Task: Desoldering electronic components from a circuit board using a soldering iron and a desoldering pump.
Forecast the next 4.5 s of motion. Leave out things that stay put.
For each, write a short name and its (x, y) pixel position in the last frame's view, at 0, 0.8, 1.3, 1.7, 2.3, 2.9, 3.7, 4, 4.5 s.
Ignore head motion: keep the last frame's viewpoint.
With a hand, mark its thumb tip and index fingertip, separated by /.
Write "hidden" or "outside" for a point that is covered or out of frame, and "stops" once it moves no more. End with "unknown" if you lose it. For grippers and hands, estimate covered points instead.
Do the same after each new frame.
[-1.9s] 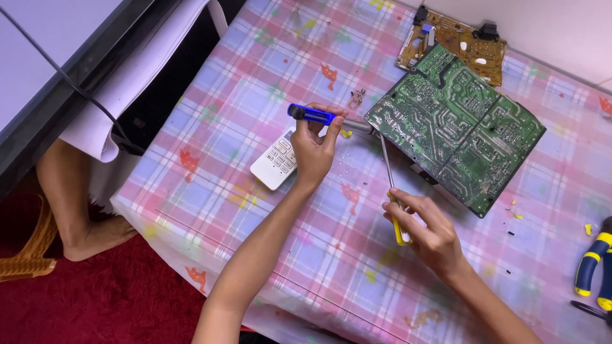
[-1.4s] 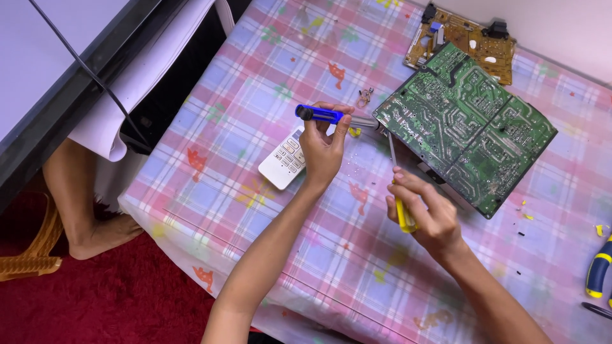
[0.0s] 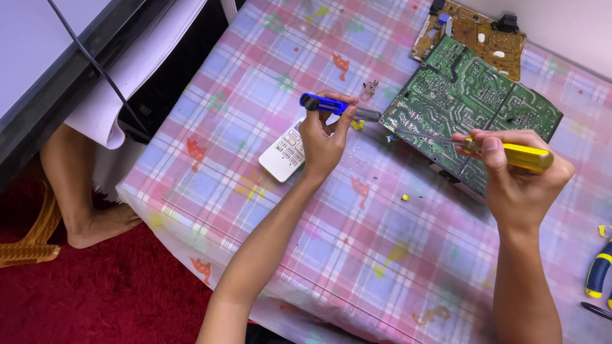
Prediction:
blue and silver desoldering pump: (342, 109) (343, 108) (344, 109) (345, 108) (345, 110) (342, 112) (335, 113) (329, 110) (334, 113)
yellow-handled screwdriver: (469, 145) (494, 152) (424, 206) (423, 209) (429, 205) (427, 198) (412, 191) stops
left hand: (355, 110)/(341, 96) (357, 110)/(343, 96) (357, 111)/(343, 96) (357, 105)/(341, 97) (358, 106)/(342, 98) (354, 115)/(340, 100) (346, 109)/(329, 102) (337, 106)/(321, 99) (344, 108)/(328, 101)
right hand: (485, 137)/(485, 138) (517, 139)/(512, 141) (417, 227)/(419, 225) (421, 235)/(417, 234) (427, 226)/(428, 222) (433, 231)/(434, 198) (413, 213)/(412, 188) (405, 220)/(410, 193) (413, 205)/(411, 182)

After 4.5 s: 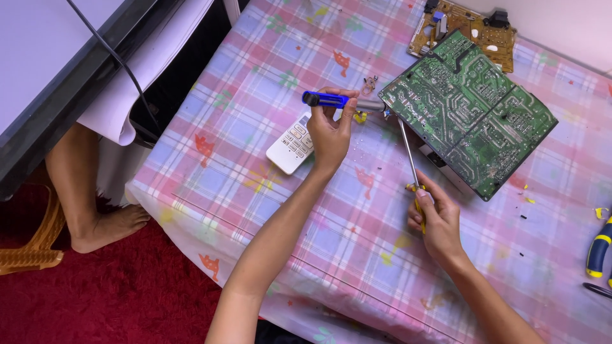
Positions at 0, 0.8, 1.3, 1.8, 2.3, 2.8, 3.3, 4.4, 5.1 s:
blue and silver desoldering pump: (344, 102) (342, 97) (331, 93) (350, 103) (349, 103) (352, 104) (368, 113) (358, 104) (359, 104)
yellow-handled screwdriver: (415, 179) (442, 190) (456, 191) (468, 182) (466, 182) (467, 193) (478, 198) (452, 175) (443, 186)
green circuit board: (469, 113) (469, 113) (471, 112) (474, 108) (473, 110) (477, 114) (487, 112) stops
left hand: (353, 97)/(338, 91) (350, 90)/(333, 83) (338, 89)/(320, 80) (358, 101)/(342, 89) (350, 101)/(336, 96) (358, 102)/(345, 91) (371, 113)/(361, 101) (366, 103)/(350, 89) (369, 103)/(354, 90)
right hand: (421, 190)/(418, 168) (445, 201)/(444, 182) (459, 193)/(450, 176) (473, 186)/(461, 167) (471, 187)/(459, 169) (474, 199)/(462, 182) (484, 204)/(474, 187) (457, 192)/(459, 176) (450, 204)/(448, 186)

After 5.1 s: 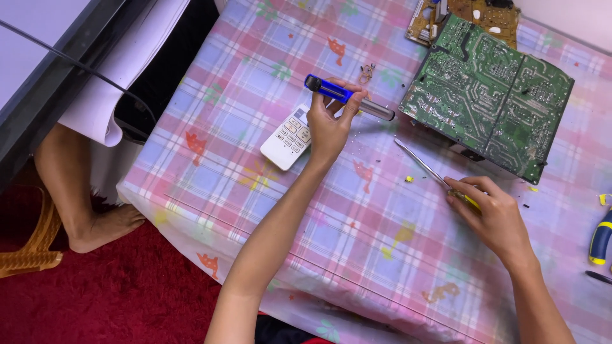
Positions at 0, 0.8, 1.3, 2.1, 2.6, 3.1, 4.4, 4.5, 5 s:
blue and silver desoldering pump: (351, 98) (353, 98) (352, 98) (354, 97) (353, 100) (356, 95) (370, 99) (370, 99) (363, 94)
yellow-handled screwdriver: (443, 183) (455, 175) (458, 183) (454, 175) stops
light blue soldering iron: hidden hidden hidden hidden hidden outside (522, 127) (520, 127) (500, 156)
left hand: (361, 97)/(345, 84) (363, 98)/(347, 84) (364, 98)/(348, 84) (362, 98)/(346, 83) (358, 95)/(341, 86) (367, 100)/(350, 84) (380, 105)/(364, 87) (381, 105)/(364, 88) (374, 100)/(358, 83)
right hand: (451, 200)/(448, 180) (454, 190)/(456, 173) (464, 201)/(462, 180) unknown

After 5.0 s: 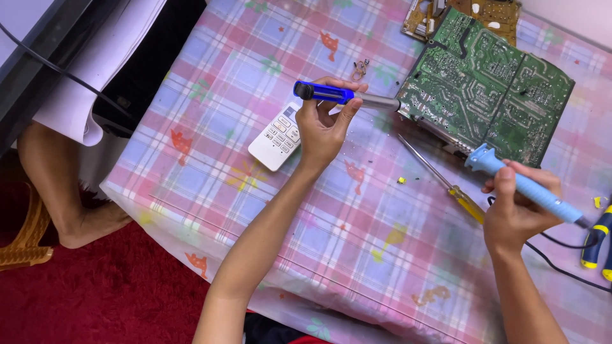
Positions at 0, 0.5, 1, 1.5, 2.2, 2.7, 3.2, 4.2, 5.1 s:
light blue soldering iron: (490, 162) (455, 185) (450, 185) (448, 185) (451, 183) (453, 183) (469, 181) (455, 182) (444, 187)
right hand: (507, 169)/(518, 171) (453, 195)/(470, 196) (448, 195)/(461, 197) (446, 194)/(460, 196) (450, 193)/(467, 195) (452, 191)/(467, 192) (471, 189)/(490, 189) (455, 190)/(474, 194) (442, 198)/(452, 198)

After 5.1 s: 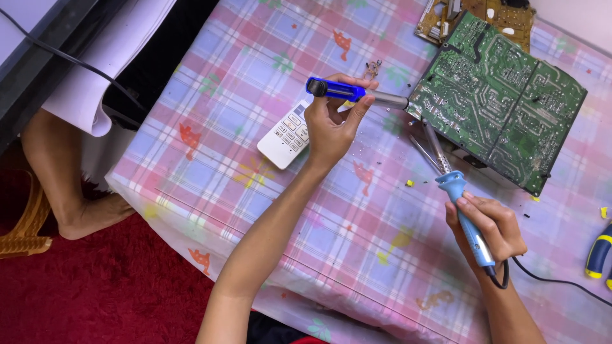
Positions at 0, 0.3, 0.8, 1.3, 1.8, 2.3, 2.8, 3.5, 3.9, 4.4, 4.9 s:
light blue soldering iron: (455, 188) (458, 188) (469, 186) (514, 154) (524, 154) (516, 171) (516, 172) (519, 108) (508, 103) (507, 96) (503, 99)
right hand: (453, 199)/(463, 199) (456, 198)/(468, 199) (469, 196)/(487, 199) (540, 154)/(549, 162) (555, 158)/(566, 163) (544, 179)/(551, 182) (542, 177)/(549, 184) (537, 98)/(546, 89) (520, 98)/(537, 79) (519, 88)/(540, 71) (513, 97)/(530, 76)

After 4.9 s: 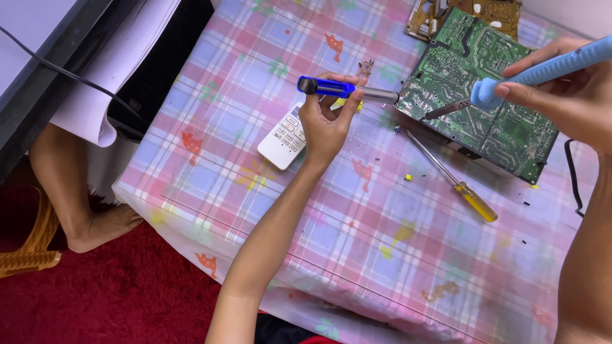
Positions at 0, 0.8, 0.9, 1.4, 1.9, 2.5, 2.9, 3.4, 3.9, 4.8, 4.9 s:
blue and silver desoldering pump: (349, 91) (349, 91) (349, 91) (350, 91) (349, 92) (352, 91) (352, 91) (351, 91) (351, 91) (321, 97) (323, 103)
light blue soldering iron: (491, 92) (495, 92) (494, 95) (492, 91) (495, 91) (533, 122) (534, 123) (533, 122) (531, 122) (457, 176) (454, 179)
left hand: (362, 95)/(346, 80) (362, 94)/(346, 80) (362, 94)/(346, 81) (362, 94)/(346, 80) (362, 94)/(346, 80) (364, 96)/(347, 79) (364, 95)/(347, 79) (363, 94)/(347, 80) (363, 95)/(347, 80) (337, 92)/(337, 95) (325, 99)/(336, 107)
right hand: (500, 89)/(514, 70) (504, 93)/(520, 73) (501, 95)/(515, 75) (501, 82)/(522, 65) (505, 85)/(524, 67) (562, 113)/(570, 114) (566, 116)/(571, 117) (567, 115)/(571, 117) (565, 118)/(569, 118) (454, 184)/(465, 185) (451, 187)/(458, 189)

